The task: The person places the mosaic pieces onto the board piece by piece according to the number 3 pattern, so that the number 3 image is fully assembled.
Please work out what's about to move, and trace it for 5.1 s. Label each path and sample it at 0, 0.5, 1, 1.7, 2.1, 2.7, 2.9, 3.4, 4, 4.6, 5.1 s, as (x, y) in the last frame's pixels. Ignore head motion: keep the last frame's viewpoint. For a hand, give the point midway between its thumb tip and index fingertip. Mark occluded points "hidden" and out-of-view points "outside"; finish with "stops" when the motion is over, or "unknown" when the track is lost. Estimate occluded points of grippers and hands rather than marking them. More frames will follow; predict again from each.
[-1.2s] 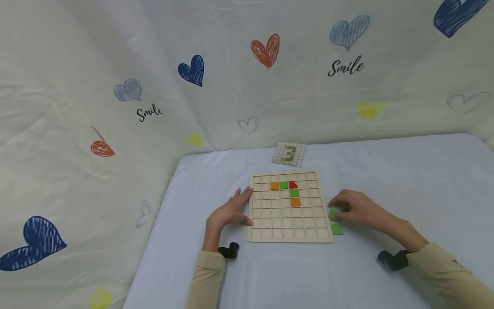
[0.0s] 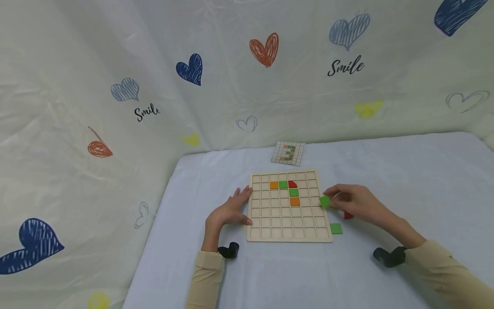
green square tile: (325, 202) (316, 199) (305, 200) (293, 199) (288, 200) (283, 201) stops
right hand: (334, 202) (325, 200) (314, 199) (303, 200) (296, 200) (291, 202) (292, 203) (296, 201) (315, 205) (333, 216) (339, 229)

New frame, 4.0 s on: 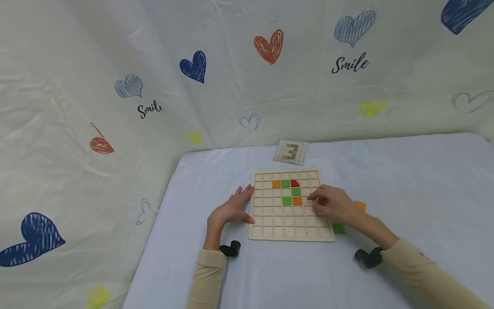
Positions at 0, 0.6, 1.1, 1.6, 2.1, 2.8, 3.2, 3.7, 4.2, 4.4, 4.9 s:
green square tile: (338, 228) (338, 228) (337, 228) (339, 225) (340, 222) (330, 214) (322, 212) (311, 210) (303, 209) (301, 209) (298, 210)
right hand: (318, 204) (337, 215) (343, 228) (344, 227) (344, 220) (339, 215) (331, 213) (320, 213) (313, 211) (310, 210) (307, 210)

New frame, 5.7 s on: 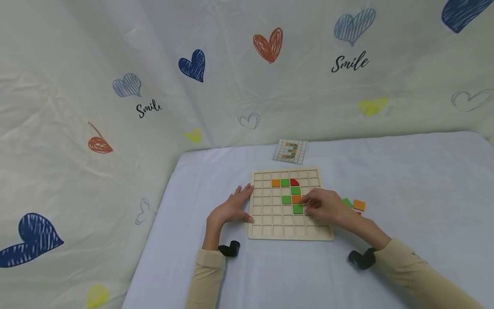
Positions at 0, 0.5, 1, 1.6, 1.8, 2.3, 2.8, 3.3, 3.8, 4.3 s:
red quarter-circle tile: (358, 214) (358, 214) (358, 214) (358, 214) (355, 217) (354, 215) (349, 214) (338, 212) (322, 213) (308, 217)
right hand: (311, 208) (327, 207) (342, 206) (357, 212) (358, 215) (359, 220) (353, 218) (345, 214) (328, 215) (314, 218)

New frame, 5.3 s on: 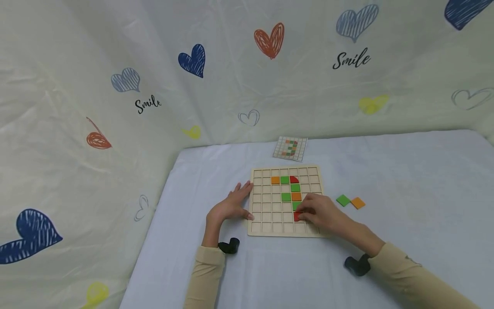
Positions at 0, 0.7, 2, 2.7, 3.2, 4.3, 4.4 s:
green square tile: (343, 201) (343, 201) hidden (343, 199) (338, 204) (321, 206) (318, 207)
right hand: (305, 217) (307, 217) (347, 206) (349, 202) (345, 200) (329, 207) (327, 208)

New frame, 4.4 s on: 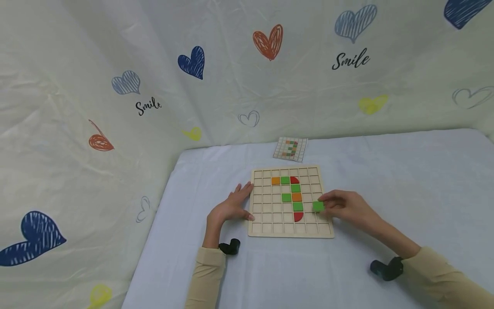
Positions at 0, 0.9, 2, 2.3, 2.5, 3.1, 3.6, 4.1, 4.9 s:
green square tile: (318, 207) (295, 214) (289, 216) stops
right hand: (327, 208) (303, 216) (296, 218) (301, 217) (308, 215) (334, 210) (356, 207) (362, 203) (354, 203)

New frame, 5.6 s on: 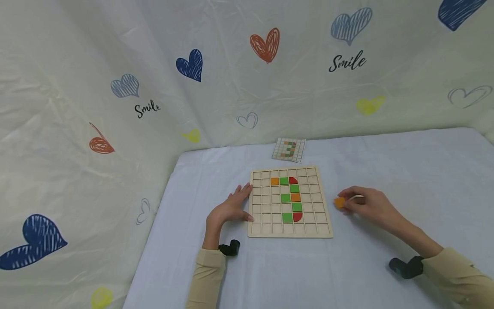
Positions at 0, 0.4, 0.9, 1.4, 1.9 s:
orange square tile: (340, 203) (332, 204) (314, 207) (299, 209) (282, 214)
right hand: (348, 203) (340, 207) (323, 209) (308, 211) (291, 215)

